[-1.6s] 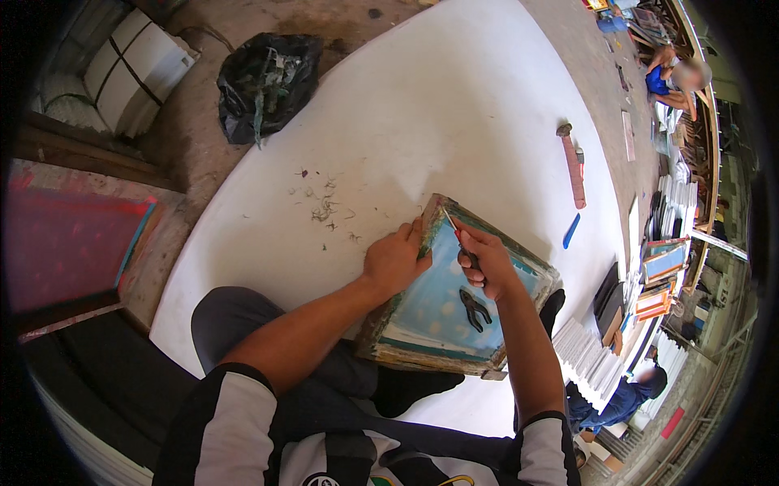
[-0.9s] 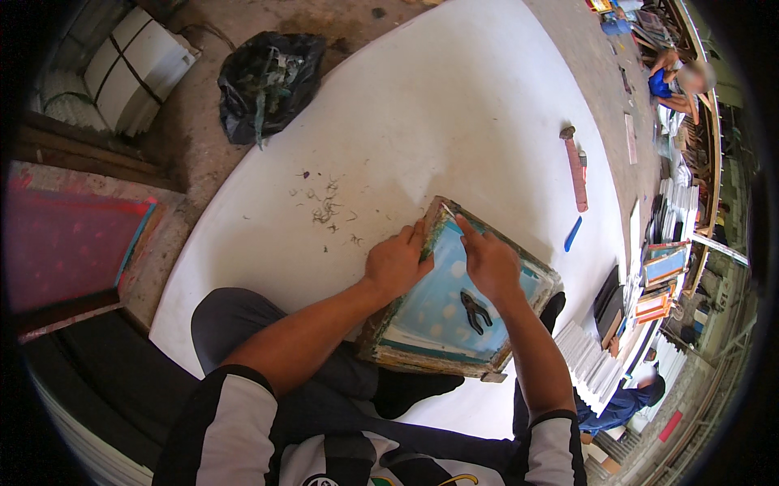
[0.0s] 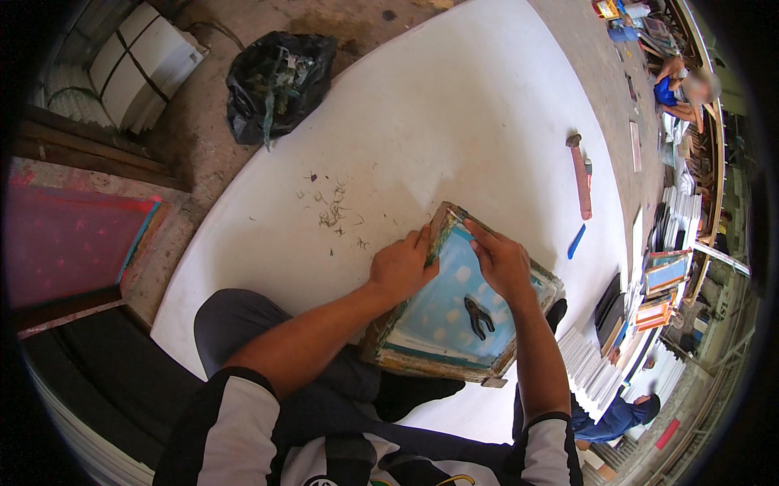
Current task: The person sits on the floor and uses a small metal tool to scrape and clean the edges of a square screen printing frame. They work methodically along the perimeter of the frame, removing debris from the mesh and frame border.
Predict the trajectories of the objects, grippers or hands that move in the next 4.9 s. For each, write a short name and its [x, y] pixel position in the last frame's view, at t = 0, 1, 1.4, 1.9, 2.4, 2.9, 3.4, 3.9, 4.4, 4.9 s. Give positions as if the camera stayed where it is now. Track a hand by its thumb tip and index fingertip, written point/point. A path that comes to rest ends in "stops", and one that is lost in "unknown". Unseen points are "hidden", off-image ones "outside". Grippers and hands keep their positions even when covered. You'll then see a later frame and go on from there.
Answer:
red and black screwdriver: [471, 232] [468, 230] [458, 234] [466, 234] [515, 192] [470, 241] [469, 229] [469, 224] [467, 227] [469, 236]
right hand: [475, 243]/[469, 222] [469, 240]/[475, 232] [456, 241]/[457, 244] [466, 234]/[463, 248] [505, 196]/[495, 215] [468, 250]/[473, 227] [471, 248]/[470, 224] [483, 248]/[471, 219] [468, 248]/[467, 222] [472, 239]/[476, 240]

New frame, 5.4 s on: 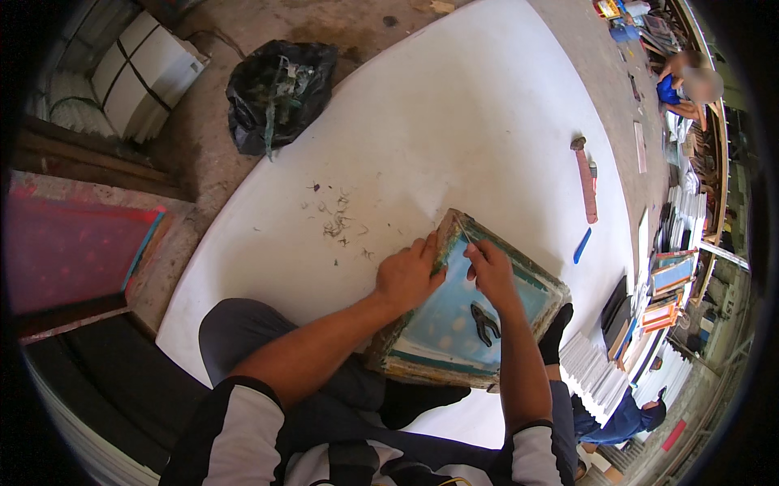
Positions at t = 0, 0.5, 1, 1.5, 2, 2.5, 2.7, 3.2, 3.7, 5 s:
red and black screwdriver: [471, 244] [476, 240] [482, 241] [469, 258] [462, 254] [461, 252] [460, 252] [457, 250] [453, 247] [461, 255]
right hand: [469, 247]/[468, 257] [474, 243]/[481, 239] [478, 247]/[484, 240] [470, 272]/[472, 252] [466, 268]/[467, 246] [458, 269]/[463, 248] [454, 264]/[459, 245] [448, 264]/[457, 240] [445, 260]/[455, 237] [461, 268]/[464, 247]

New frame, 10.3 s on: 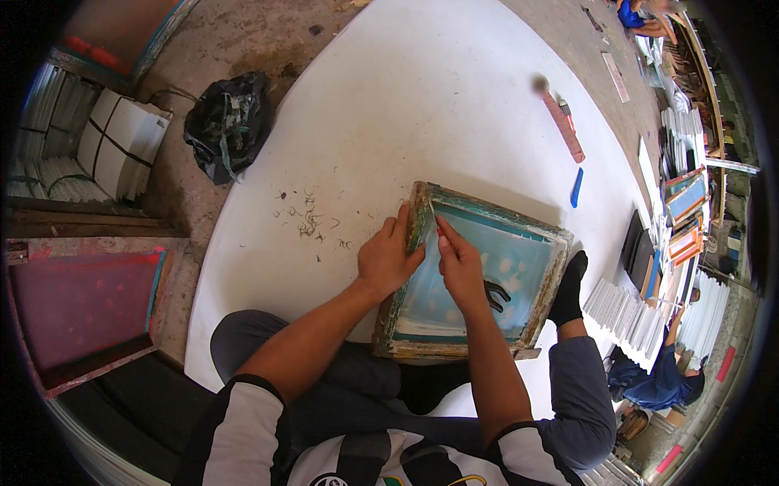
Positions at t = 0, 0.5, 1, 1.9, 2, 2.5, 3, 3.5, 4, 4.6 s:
right hand: [440, 236]/[439, 215] [446, 241]/[445, 215] [440, 243]/[436, 218] [454, 218]/[436, 216] [450, 221]/[438, 217] [451, 215]/[441, 222] [451, 235]/[448, 217] [452, 233]/[447, 216] [449, 225]/[445, 212] [446, 224]/[439, 236]

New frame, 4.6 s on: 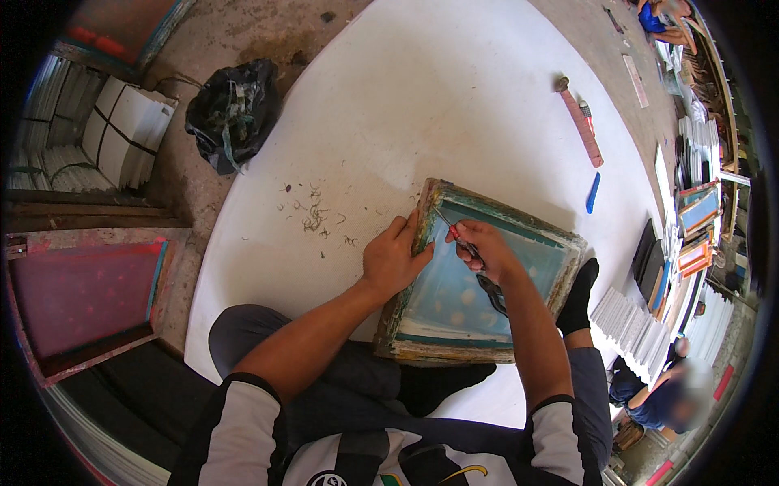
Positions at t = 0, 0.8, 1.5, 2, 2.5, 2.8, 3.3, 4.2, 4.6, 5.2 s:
red and black screwdriver: [456, 234] [452, 225] [450, 228] [460, 226] [444, 243] [419, 248] [449, 238] [458, 223] stops
left hand: [429, 248]/[413, 212] [429, 250]/[410, 215] [428, 249]/[410, 213] [427, 250]/[406, 209] [414, 255]/[402, 208] [405, 243]/[393, 215] [372, 228]/[355, 212] [424, 260]/[401, 243] [420, 264]/[403, 237] [420, 264]/[405, 228]
right hand: [457, 224]/[449, 236] [460, 240]/[453, 219] [451, 232]/[442, 219] [465, 227]/[452, 231] [449, 251]/[445, 238] [423, 260]/[420, 243] [453, 249]/[449, 229] [465, 234]/[458, 216] [464, 236]/[456, 218] [458, 240]/[453, 221]

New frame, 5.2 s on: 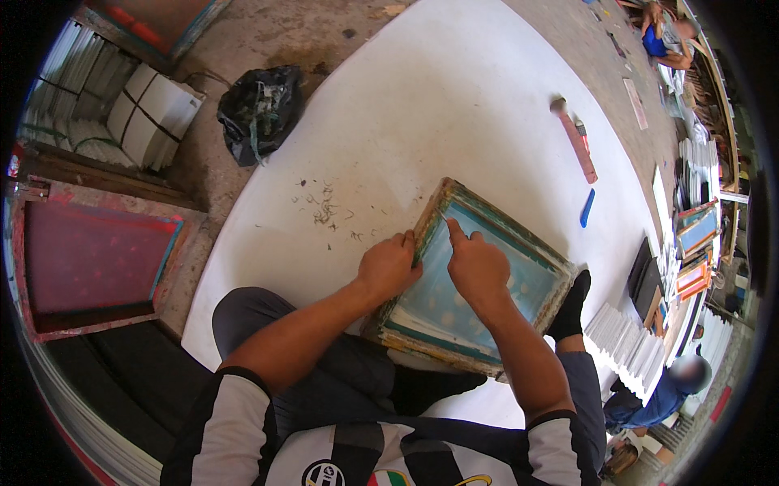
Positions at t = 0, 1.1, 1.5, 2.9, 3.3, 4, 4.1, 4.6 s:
red and black screwdriver: [453, 225] [464, 230] [460, 232] [462, 234] [461, 241] [458, 237] [458, 234] [464, 232]
right hand: [457, 243]/[453, 226] [467, 225]/[457, 219] [464, 231]/[457, 222] [466, 232]/[454, 239] [461, 250]/[463, 235] [462, 247]/[461, 228] [463, 246]/[463, 228] [461, 240]/[461, 227]

